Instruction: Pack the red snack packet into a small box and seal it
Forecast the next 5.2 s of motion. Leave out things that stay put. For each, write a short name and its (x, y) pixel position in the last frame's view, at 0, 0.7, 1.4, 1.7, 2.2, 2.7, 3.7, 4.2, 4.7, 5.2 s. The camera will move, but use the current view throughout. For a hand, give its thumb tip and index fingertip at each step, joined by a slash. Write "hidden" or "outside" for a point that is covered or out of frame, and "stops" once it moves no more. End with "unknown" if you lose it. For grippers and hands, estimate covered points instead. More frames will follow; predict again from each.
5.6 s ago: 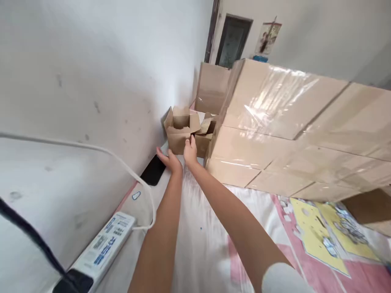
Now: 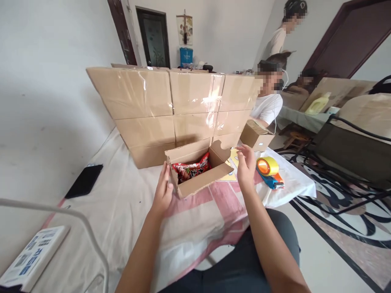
small cardboard box: (199, 168) (199, 171) (203, 169) (202, 168) (201, 170) (207, 168) stops
orange and blue tape dispenser with yellow roll: (269, 172) (269, 172) (267, 167) (262, 180) (257, 178) (248, 181) (252, 186) (255, 200) (270, 198) (260, 174)
strip of clear tape: hidden hidden hidden hidden hidden hidden hidden hidden (211, 203) (211, 185)
left hand: (171, 182)/(169, 165) (174, 170)/(164, 154) (198, 176)/(195, 164) (197, 176)/(196, 164) (194, 177)/(193, 164) (204, 174)/(202, 159) (254, 198)/(251, 208) (244, 220)/(241, 229) (189, 197)/(186, 200) (213, 180)/(207, 175)
right hand: (234, 152)/(233, 144) (222, 166)/(222, 153) (264, 166)/(276, 160) (256, 171)/(262, 167) (256, 166)/(253, 167) (248, 168)/(242, 176) (270, 179)/(255, 189) (278, 181)/(263, 198) (290, 175)/(277, 190) (283, 167)/(275, 170)

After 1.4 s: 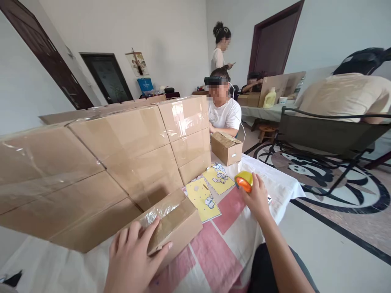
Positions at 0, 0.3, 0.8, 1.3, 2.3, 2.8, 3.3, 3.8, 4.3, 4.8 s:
small cardboard box: (166, 229) (166, 226) (167, 228) (168, 229) (161, 238) stops
orange and blue tape dispenser with yellow roll: (246, 184) (246, 203) (238, 206) (230, 214) (232, 231) (239, 262) (259, 237) (240, 199) stops
strip of clear tape: hidden hidden hidden hidden hidden hidden outside (176, 262) (184, 287) (179, 229)
left hand: (163, 241)/(158, 221) (163, 241)/(158, 220) (160, 242)/(156, 222) (170, 235)/(162, 213) (236, 264)/(240, 273) outside outside (168, 266)/(163, 250) outside/(182, 292) (145, 242)/(152, 232)
right hand: (242, 185)/(252, 173) (236, 195)/(242, 185) (232, 193)/(230, 192) (223, 201)/(223, 210) (247, 220)/(238, 234) (257, 220)/(248, 256) (268, 199)/(263, 222) (259, 187)/(253, 190) outside (216, 251)/(216, 254)

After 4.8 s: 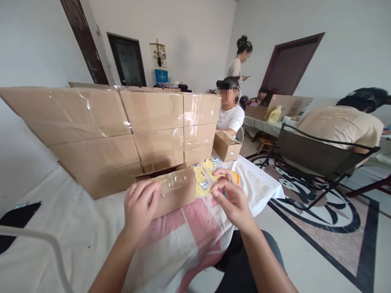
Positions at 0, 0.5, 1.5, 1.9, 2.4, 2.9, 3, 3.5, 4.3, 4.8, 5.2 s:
strip of clear tape: (183, 185) (165, 179) stops
small blue-edged white label: hidden hidden hidden hidden hidden (200, 165) (203, 168) (203, 189) (205, 190) stops
left hand: (156, 189)/(161, 185) (167, 192)/(164, 179) (164, 195)/(169, 186) (167, 199)/(172, 189) (172, 199)/(172, 182) (181, 188)/(184, 178) (182, 187)/(188, 181) (205, 194)/(202, 190) (202, 195)/(204, 195) (202, 195)/(202, 196) (201, 195)/(201, 195)
right hand: (211, 191)/(211, 196) (170, 168)/(171, 171) (174, 168)/(174, 163) (208, 172)/(206, 172) (204, 183)/(199, 184) (201, 168)/(199, 165) (203, 169)/(202, 167) (207, 185)/(209, 186) (208, 188)/(211, 187) (207, 190)/(210, 189) (207, 192)/(209, 190)

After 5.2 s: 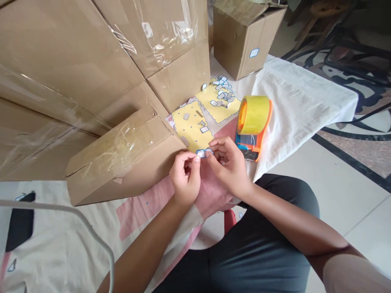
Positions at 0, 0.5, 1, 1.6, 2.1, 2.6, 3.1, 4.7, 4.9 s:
small cardboard box: (125, 158) (125, 158) (125, 158) (125, 158) (125, 158) (125, 158) (125, 158) (110, 196) (301, 69)
small blue-edged white label: (202, 153) (205, 154) (202, 154) (209, 143) hidden hidden hidden hidden hidden
left hand: (197, 158)/(197, 158) (196, 158)/(196, 159) (192, 158)/(192, 159) (194, 158)/(194, 159) (192, 158)/(195, 160) (191, 159)/(196, 161) (187, 160)/(189, 158) (21, 213)/(51, 171) (197, 71)/(134, 11)
right hand: (206, 152)/(210, 147) (207, 154)/(211, 150) (203, 156)/(208, 148) (202, 144)/(208, 132) (194, 140)/(189, 138) (197, 138)/(195, 131) (189, 158)/(196, 159) (186, 265)/(169, 165) unknown

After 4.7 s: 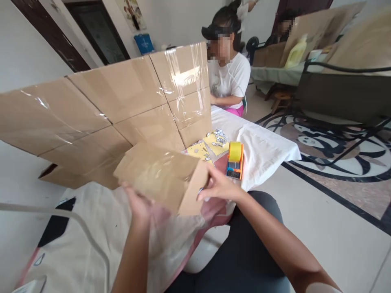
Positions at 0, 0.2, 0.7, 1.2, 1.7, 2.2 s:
small cardboard box: (164, 179) (232, 137) (213, 135) (165, 170) (158, 177) (162, 175)
left hand: (129, 181)/(135, 168) (206, 135)/(189, 119) (190, 140)/(178, 132) (148, 171)/(161, 167) (133, 177)/(151, 167) (124, 178)/(140, 170)
right hand: (199, 202)/(193, 166) (260, 153)/(256, 131) (244, 142)/(245, 124) (172, 185)/(169, 157) (158, 183)/(165, 164) (178, 174)/(174, 165)

